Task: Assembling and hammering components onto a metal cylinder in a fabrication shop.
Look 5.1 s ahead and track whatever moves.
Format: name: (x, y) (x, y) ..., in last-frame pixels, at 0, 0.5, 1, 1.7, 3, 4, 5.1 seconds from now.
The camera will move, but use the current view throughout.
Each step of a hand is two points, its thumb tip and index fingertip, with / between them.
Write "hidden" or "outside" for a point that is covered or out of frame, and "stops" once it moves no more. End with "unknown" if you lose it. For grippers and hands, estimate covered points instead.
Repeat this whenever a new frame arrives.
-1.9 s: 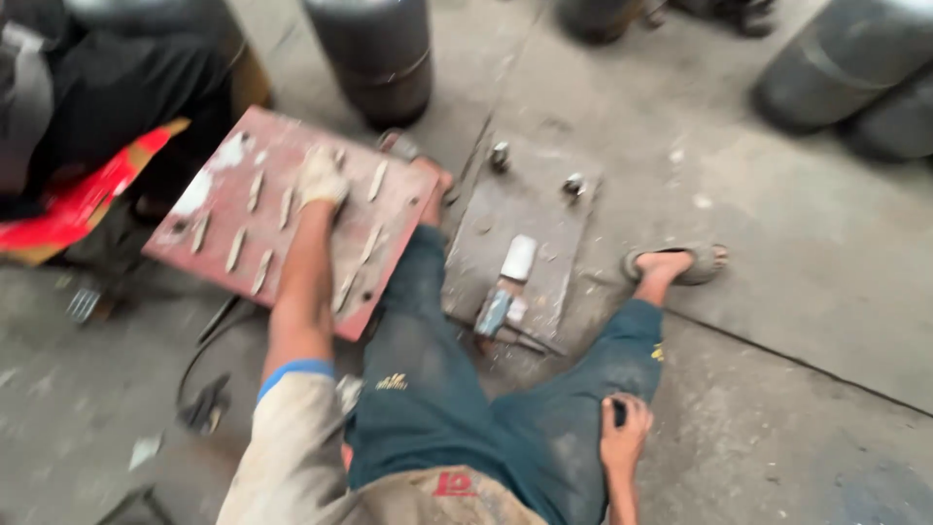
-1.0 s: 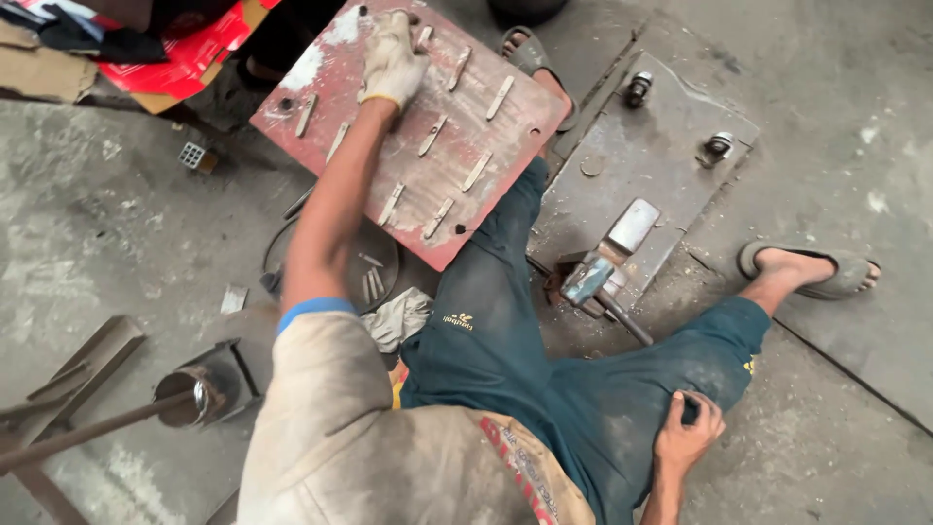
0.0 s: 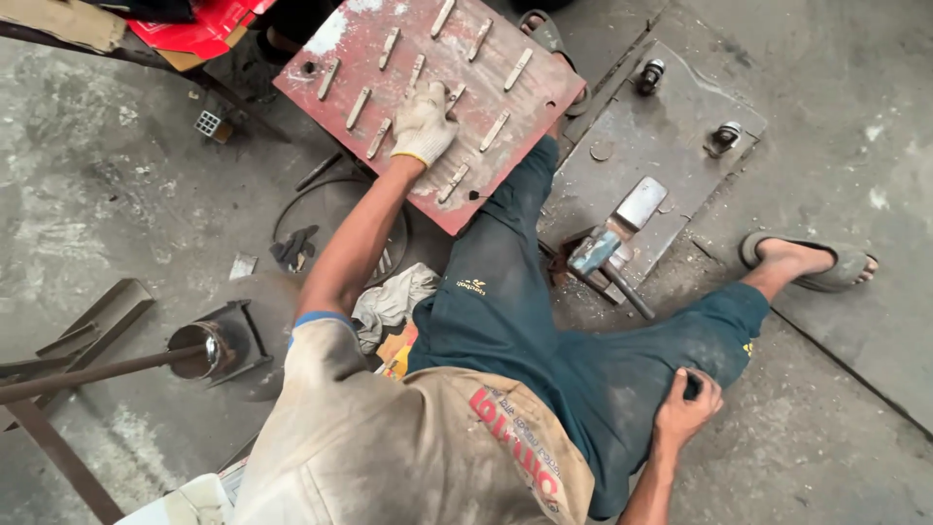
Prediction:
left hand: (452, 113)/(444, 91) (464, 105)/(452, 87) (427, 87)/(417, 71) (420, 175)/(413, 158) (390, 152)/(374, 136) (566, 280)/(574, 268) (599, 341)/(606, 332)

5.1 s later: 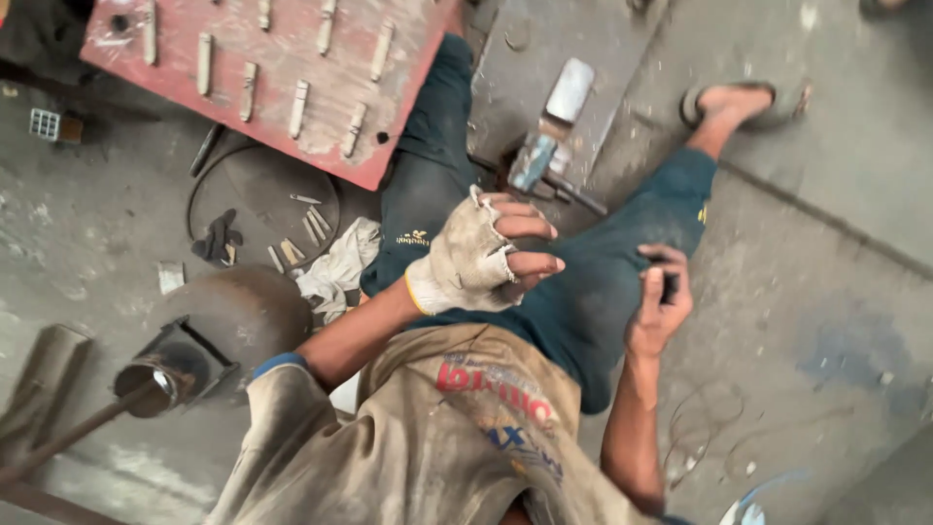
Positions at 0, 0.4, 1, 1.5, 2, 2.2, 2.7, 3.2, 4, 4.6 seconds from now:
steel gas cylinder marked 282: hidden hidden hidden outside outside outside outside outside (582, 9) (612, 4)
blue-headed hammer: (534, 162) (534, 162) (534, 162) (534, 162) (534, 162) (534, 162) (534, 162) (534, 162) (534, 162) (563, 163)
steel number punch: (353, 130) (353, 130) (353, 130) (353, 130) (353, 130) (353, 130) (353, 130) (353, 130) (353, 130) (375, 114)
left hand: (546, 271)/(550, 265) (556, 282)/(576, 284) (551, 274)/(570, 274) (514, 180)/(513, 152) (501, 207)/(500, 190) (543, 124)/(538, 110) outside (523, 12)/outside (481, 104)/(474, 97) (369, 139)/(357, 115)
right hand: (650, 267)/(643, 272) (593, 285)/(593, 272) (625, 250)/(613, 244) (762, 196)/(787, 206) outside outside outside (619, 95)/(617, 94) (565, 163)/(579, 161) (552, 202)/(559, 201)

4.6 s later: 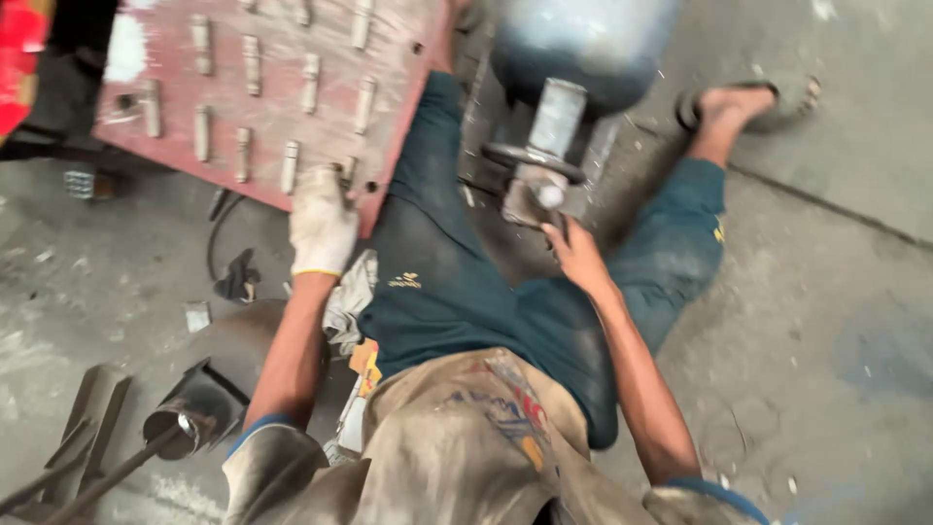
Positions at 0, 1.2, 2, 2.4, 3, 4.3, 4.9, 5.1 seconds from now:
steel gas cylinder marked 282: (580, 41) (580, 41) (580, 41) (580, 41) (580, 41) (580, 41) (580, 41) (567, 58)
blue-headed hammer: (547, 197) (925, 155) (546, 189) (545, 193) (555, 197) (546, 191) (551, 180) (549, 183)
steel number punch: (348, 172) (577, 110) (376, 146) (349, 165) stops
steel number punch: (290, 166) (290, 166) (290, 166) (303, 140) (568, 105) (321, 143) (313, 158) (313, 158)
left hand: (350, 192)/(335, 171) (563, 122)/(573, 108) (372, 164)/(364, 148) (306, 161)/(288, 136) (557, 123)/(572, 97) (329, 158)/(318, 150) (473, 103)/(481, 103) (488, 139)/(498, 149)
right hand: (548, 227)/(557, 223) (725, 122)/(744, 113) (551, 214)/(553, 217) (549, 218)/(551, 222) (555, 224)/(556, 239) (544, 223)/(552, 218) (543, 224)/(544, 233) (539, 228)/(541, 231)

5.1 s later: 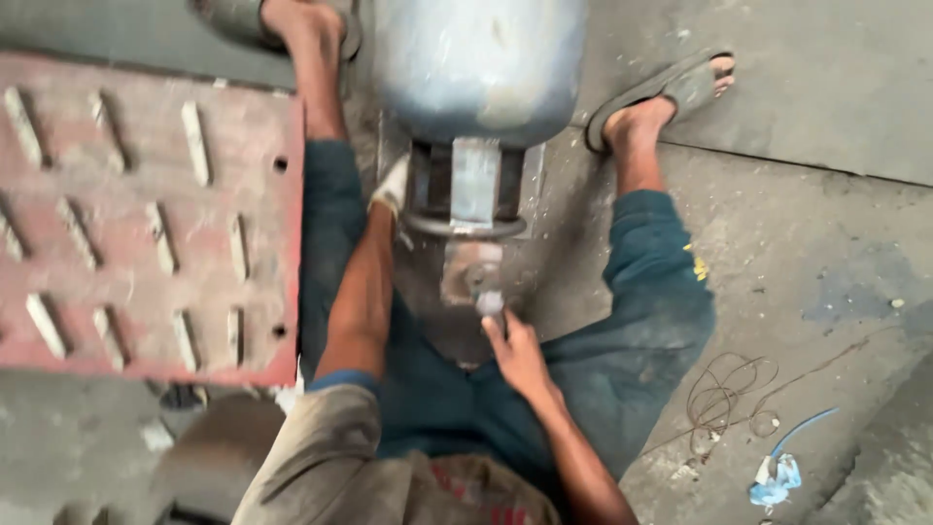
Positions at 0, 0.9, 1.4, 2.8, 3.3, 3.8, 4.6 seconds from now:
steel gas cylinder marked 282: (478, 66) (476, 107) (471, 107) (461, 64) (450, 94) stops
blue-headed hammer: (484, 292) (495, 265) (563, 184) (520, 157) (494, 251) (496, 256) (719, 174)
steel number punch: (195, 143) (195, 143) (195, 143) (195, 143) (195, 143) (207, 86) (487, 138)
left hand: (409, 148)/(425, 154) (404, 147)/(406, 145) (425, 172)/(422, 160) (419, 173)/(406, 157) (394, 204)/(375, 171) (213, 89)/(191, 81) (474, 144)/(490, 126)
right hand: (486, 317)/(489, 307) (496, 302)/(501, 292) (537, 241)/(544, 226) (510, 196)/(513, 198) (493, 281)/(494, 290) (495, 287)/(493, 285) (624, 220)/(622, 232)

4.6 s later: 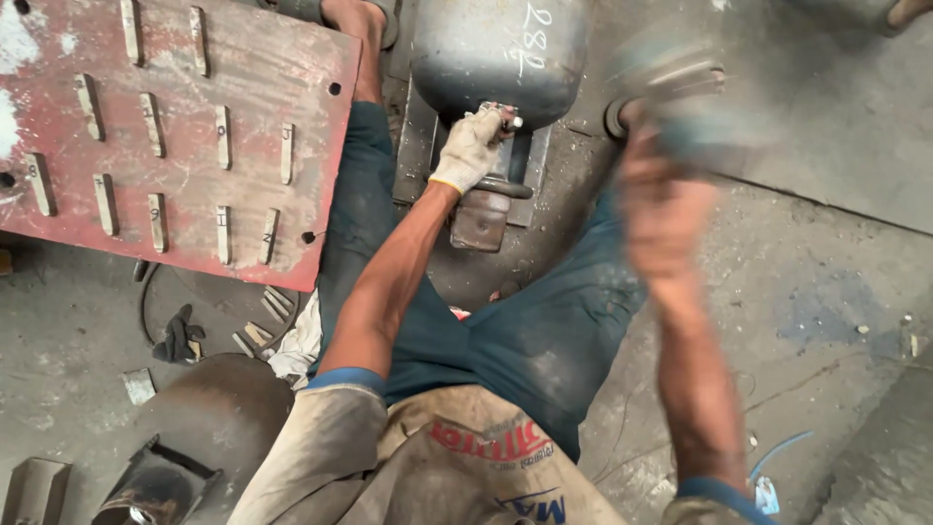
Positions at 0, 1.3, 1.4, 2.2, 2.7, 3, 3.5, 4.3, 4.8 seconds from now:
blue-headed hammer: (697, 134) (520, 224) (517, 224) (584, 136) (559, 132) (496, 223) (512, 234) (532, 199) (554, 115)
steel number punch: (510, 121) (279, 62) stops
steel number punch: (198, 41) (226, 33) (233, 36) (510, 126) (502, 119) (369, 87) (207, 58) stops
steel number punch: (131, 31) (131, 31) (131, 31) (131, 31) (131, 31) (143, 27) (156, 23) (507, 127) (499, 125)
left hand: (496, 133)/(511, 117) (255, 56)/(235, 40) (230, 45)/(214, 14) (502, 138)/(511, 123) (498, 136)/(504, 109) (389, 98)/(377, 74) (208, 40)/(170, 16) (496, 141)/(512, 116) (494, 140)/(502, 119)
right hand: (623, 170)/(620, 192) (523, 248)/(520, 269) (520, 250)/(518, 271) (578, 185)/(577, 199) (542, 172)/(545, 168) (497, 249)/(501, 251) (508, 258)/(512, 265) (529, 231)/(531, 239) (537, 169)/(538, 167)

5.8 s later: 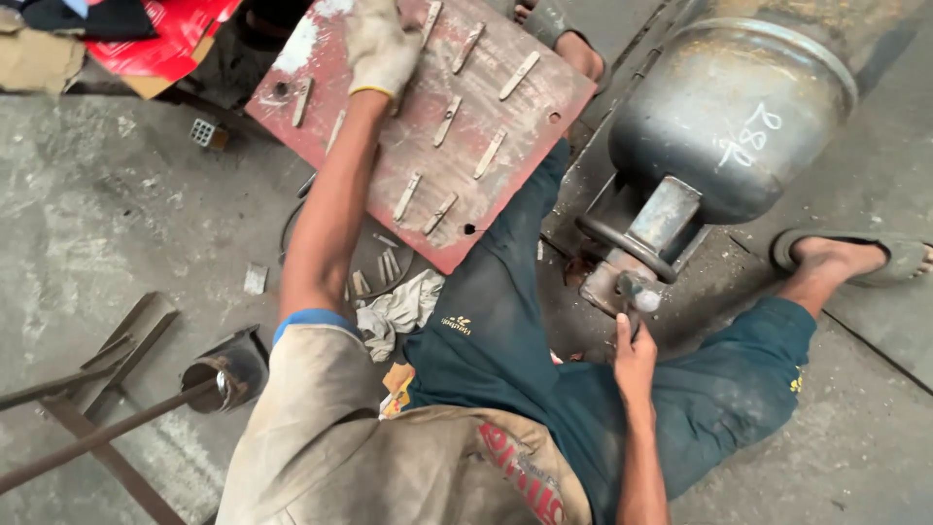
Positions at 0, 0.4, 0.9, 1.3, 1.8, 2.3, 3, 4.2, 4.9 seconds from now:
blue-headed hammer: (637, 293) (643, 293) (634, 288) (825, 292) (768, 252) (829, 278) (661, 273) (628, 285) (908, 304)
steel number punch: (393, 30) (394, 24) (700, 199) (686, 210) (671, 183) (669, 215) (642, 153) (392, 42) (379, 42)
steel number punch: (302, 102) (302, 102) (302, 102) (302, 102) (302, 102) (302, 102) (302, 102) hidden (686, 199)
left hand: (418, 31)/(390, 1) (401, 31)/(391, 14) (669, 208)/(696, 187) (664, 216)/(680, 207) (660, 205)/(672, 196) (648, 214)/(675, 201) (638, 180)/(646, 163) (416, 83)/(422, 59) (656, 208)/(683, 191)
right hand: (621, 316)/(614, 329) (627, 314)/(628, 323) (623, 313)/(622, 317) (777, 309)/(771, 332) (723, 285)/(701, 302) (785, 306)/(772, 327) (647, 299)/(635, 316) (617, 307)/(616, 306) (847, 333)/(824, 334)

